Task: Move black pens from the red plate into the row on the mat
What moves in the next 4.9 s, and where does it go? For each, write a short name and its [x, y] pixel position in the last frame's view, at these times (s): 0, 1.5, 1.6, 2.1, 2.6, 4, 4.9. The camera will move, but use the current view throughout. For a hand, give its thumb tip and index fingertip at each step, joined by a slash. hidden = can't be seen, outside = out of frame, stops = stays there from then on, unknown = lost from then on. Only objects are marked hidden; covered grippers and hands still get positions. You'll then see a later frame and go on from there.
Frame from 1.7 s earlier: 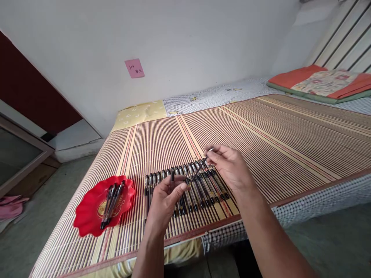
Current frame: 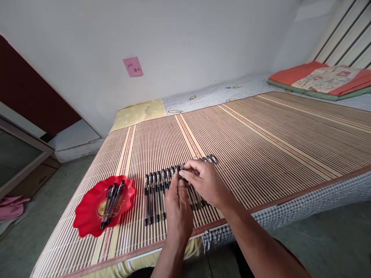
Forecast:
black pen: [180, 181] [228, 182] [228, 181] [230, 183] [229, 183] stops
right hand: [180, 172]/[184, 178] [218, 169]/[226, 171] [220, 169]/[227, 171] [221, 170]/[228, 173] [223, 171]/[229, 175] [225, 174]/[229, 177] [225, 174]/[229, 178]

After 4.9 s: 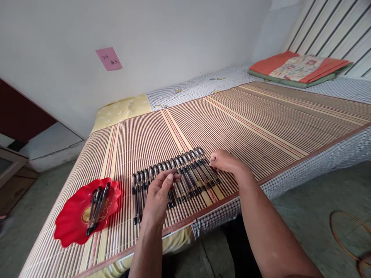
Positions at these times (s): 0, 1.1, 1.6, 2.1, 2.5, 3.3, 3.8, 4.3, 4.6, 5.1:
black pen: hidden hidden hidden [95, 209] [94, 200] [175, 183] [151, 186] stops
pen cap: hidden hidden hidden hidden [93, 184] [202, 138] [204, 145] [205, 148] stops
left hand: [172, 172]/[176, 170] [173, 172]/[177, 172] [149, 182]/[151, 185] [92, 210]/[90, 208] [97, 198]/[96, 193] [176, 179]/[174, 183] [153, 174]/[153, 174] [152, 173]/[152, 174] [154, 172]/[153, 173] [156, 174]/[155, 174]
right hand: [211, 165]/[214, 168] [208, 162]/[215, 164] [216, 141]/[219, 144] [212, 142]/[215, 146] [209, 142]/[211, 144] [197, 143]/[193, 143] [202, 148]/[206, 150] [202, 149]/[203, 146] [202, 149]/[202, 147] [205, 146]/[204, 143]

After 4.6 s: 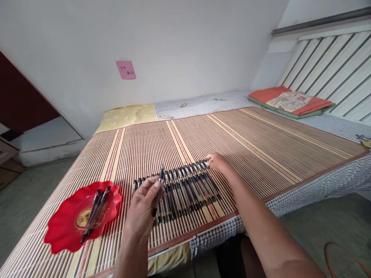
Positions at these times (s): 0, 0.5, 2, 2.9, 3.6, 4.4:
black pen: [158, 193] [158, 193] [173, 194] [174, 199] [178, 202] [164, 195]
left hand: [163, 180]/[160, 181] [165, 182]/[162, 182] [179, 186]/[173, 192] [178, 185]/[178, 199] [183, 188]/[184, 202] [180, 192]/[178, 194]
right hand: [204, 162]/[204, 160] [208, 161]/[207, 157] [174, 175]/[177, 179] [175, 177]/[176, 180] [184, 174]/[182, 175] [186, 165]/[182, 166]

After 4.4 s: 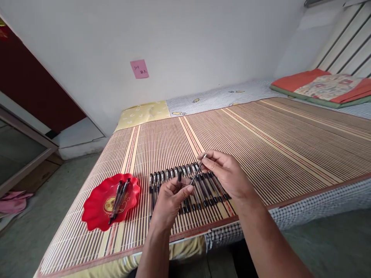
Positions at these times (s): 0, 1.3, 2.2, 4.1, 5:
black pen: [179, 188] [181, 188] [193, 182] hidden [238, 180]
left hand: [195, 185]/[192, 187] [198, 184]/[193, 185] [200, 179]/[208, 183] [193, 178]/[196, 178] [195, 179]/[197, 178]
right hand: [201, 159]/[197, 160] [203, 159]/[201, 162] [192, 168]/[193, 169] unknown

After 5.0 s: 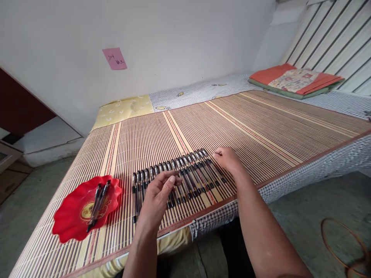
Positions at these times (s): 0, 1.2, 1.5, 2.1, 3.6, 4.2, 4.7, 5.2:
black pen: [95, 204] [98, 200] [116, 183] [172, 192] [153, 184] [155, 184] [157, 184] [156, 187]
pen cap: hidden hidden [117, 167] [176, 167] [209, 150] stops
left hand: [174, 176]/[178, 174] [108, 198]/[103, 195] [121, 178]/[124, 178] [178, 177]/[178, 185] [159, 174]/[156, 176] [161, 173]/[158, 175] [163, 174]/[159, 176] [164, 174]/[160, 176]

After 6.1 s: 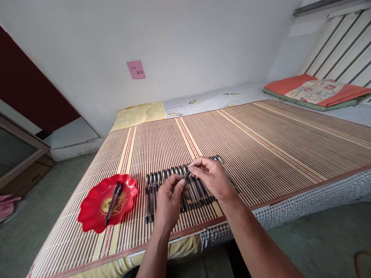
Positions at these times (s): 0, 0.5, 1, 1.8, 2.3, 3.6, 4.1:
black pen: [181, 184] [185, 191] [188, 192] [173, 185] [180, 187] [237, 179] [237, 180]
pen refill with tip: hidden hidden hidden [206, 172] [192, 174] hidden hidden
left hand: [186, 179]/[187, 184] [190, 178]/[190, 189] [194, 181]/[190, 189] [181, 178]/[180, 184] [193, 186]/[189, 185] [188, 180]/[189, 179] [190, 180]/[191, 181]
right hand: [187, 168]/[189, 171] [189, 171]/[189, 172] [190, 170]/[188, 172] [222, 150]/[221, 150] [193, 163]/[190, 166] [225, 165]/[225, 168] [225, 165]/[225, 167]

